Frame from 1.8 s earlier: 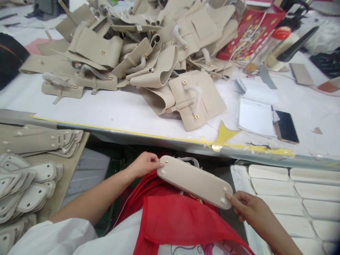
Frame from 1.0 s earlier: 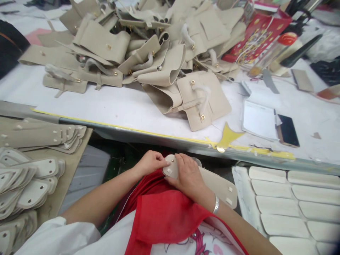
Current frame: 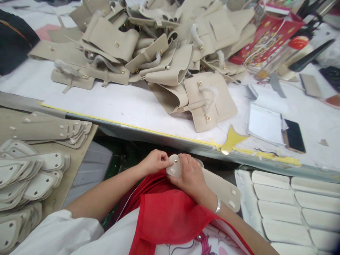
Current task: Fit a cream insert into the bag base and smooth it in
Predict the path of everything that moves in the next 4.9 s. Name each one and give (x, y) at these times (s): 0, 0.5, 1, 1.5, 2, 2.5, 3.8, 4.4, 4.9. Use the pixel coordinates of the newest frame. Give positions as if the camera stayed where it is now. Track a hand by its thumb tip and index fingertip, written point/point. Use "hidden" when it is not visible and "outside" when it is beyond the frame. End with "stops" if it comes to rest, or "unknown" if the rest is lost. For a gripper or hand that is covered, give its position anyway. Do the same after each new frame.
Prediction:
left hand: (173, 163)/(167, 166) (176, 163)/(168, 165) (174, 163)/(167, 164) (176, 161)/(167, 165) (181, 170)/(167, 170) (181, 168)/(168, 169) (176, 162)/(167, 163) stops
right hand: (171, 173)/(178, 156) (172, 173)/(176, 156) (173, 177)/(177, 153) (174, 179)/(179, 155) (242, 200)/(244, 192) (246, 204)/(247, 212) (171, 173)/(176, 156) (172, 175)/(178, 158) (171, 174)/(176, 156)

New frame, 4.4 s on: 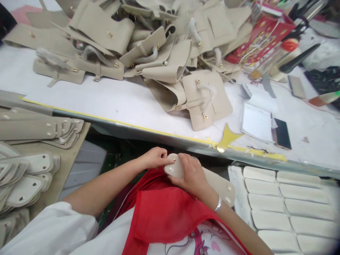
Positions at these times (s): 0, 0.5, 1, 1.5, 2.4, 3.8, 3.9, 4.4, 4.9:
beige oval bag base with gold studs: (201, 180) (203, 178) (205, 179) (205, 179) (196, 175) (199, 178) stops
left hand: (175, 160)/(164, 160) (177, 159)/(166, 160) (176, 160)/(169, 162) (176, 157)/(169, 160) (177, 160)/(183, 154) (190, 189)/(192, 162) (190, 189)/(192, 162) (191, 189)/(193, 162) (193, 187)/(194, 159)
right hand: (171, 174)/(177, 156) (170, 173)/(175, 154) (171, 172)/(178, 154) (172, 172)/(178, 154) (199, 193)/(207, 169) (201, 174)/(199, 166) (202, 175)/(199, 166) (192, 173)/(200, 168) (196, 165)/(200, 168)

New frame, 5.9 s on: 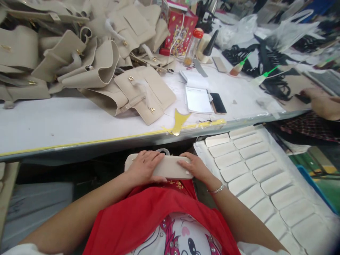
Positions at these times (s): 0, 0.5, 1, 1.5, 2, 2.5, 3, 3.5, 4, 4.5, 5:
beige oval bag base with gold studs: (161, 166) (161, 166) (161, 166) (160, 167) (159, 168) (161, 168) (163, 167) (165, 166) (167, 166) (159, 168) (155, 174)
left hand: (165, 180)/(164, 156) (163, 181)/(166, 156) (164, 180)/(166, 156) (164, 178)/(166, 156) (170, 179)/(171, 157) (182, 180)/(185, 157) (188, 169)/(197, 164) (190, 165)/(190, 168) (158, 152)/(158, 142) (128, 169)/(127, 168) (129, 174)/(130, 176)
right hand: (179, 161)/(179, 159) (189, 160)/(190, 159) (191, 170)/(194, 173) (189, 169)/(193, 176) (187, 170)/(187, 174) (191, 171)/(193, 173) (189, 175)/(188, 177) (192, 180)/(189, 174) (195, 175)/(196, 174) (155, 165)/(153, 157) (129, 161)/(125, 162)

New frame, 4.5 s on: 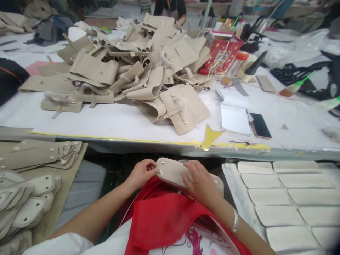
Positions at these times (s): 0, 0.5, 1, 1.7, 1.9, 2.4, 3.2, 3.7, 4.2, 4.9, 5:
beige oval bag base with gold studs: (187, 178) (182, 182) (180, 180) (174, 175) (176, 175) (176, 174) (191, 182) (199, 182) (187, 177) stops
left hand: (159, 169)/(157, 169) (160, 174)/(159, 177) (148, 167)/(152, 164) (157, 162)/(156, 160) (159, 165)/(157, 160) (159, 167)/(159, 160) (159, 167)/(160, 161) (157, 157)/(157, 151) (169, 170)/(167, 168) (173, 165)/(168, 166) (174, 168)/(169, 168)
right hand: (184, 173)/(183, 166) (161, 163)/(157, 163) (160, 168)/(161, 169) (163, 171)/(158, 171) (162, 171)/(159, 171) (173, 175)/(172, 178) (234, 196)/(220, 198) (247, 196)/(236, 191) (193, 197)/(196, 165) (195, 196)/(197, 170) (195, 195)/(198, 171)

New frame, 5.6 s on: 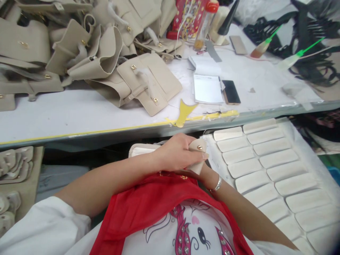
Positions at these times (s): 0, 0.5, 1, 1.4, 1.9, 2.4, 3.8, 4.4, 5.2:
beige oval bag base with gold studs: (178, 156) (164, 152) (161, 155) (161, 156) (162, 157) (161, 157) (159, 155) (158, 156) (158, 153)
left hand: (207, 156)/(199, 161) (161, 145)/(155, 150) (140, 149)/(139, 153) (139, 150)/(137, 153) (137, 150)/(131, 156) (135, 149)/(129, 155) (134, 149)/(129, 154) stops

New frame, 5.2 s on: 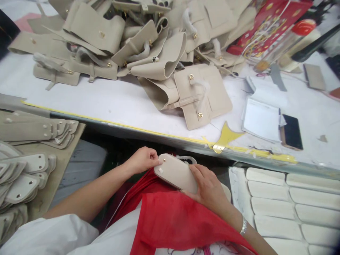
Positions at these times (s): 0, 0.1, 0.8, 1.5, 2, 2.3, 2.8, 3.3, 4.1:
beige oval bag base with gold studs: (190, 178) (191, 178) (194, 182) (192, 184) (193, 184) (193, 184) (193, 184) (191, 182) (189, 183)
left hand: (163, 162)/(156, 164) (163, 162)/(156, 164) (163, 162)/(156, 164) (160, 163)/(155, 164) (160, 163)/(155, 164) (161, 161)/(155, 164) (160, 163)/(155, 162) (177, 183)/(189, 166) (183, 181)/(185, 166)
right hand: (186, 188)/(189, 167) (184, 186)/(187, 165) (164, 175)/(168, 156) (160, 175)/(164, 156) (159, 173)/(164, 155) (159, 172)/(165, 155) (169, 179)/(175, 158) (186, 193)/(196, 171) (187, 187)/(196, 172)

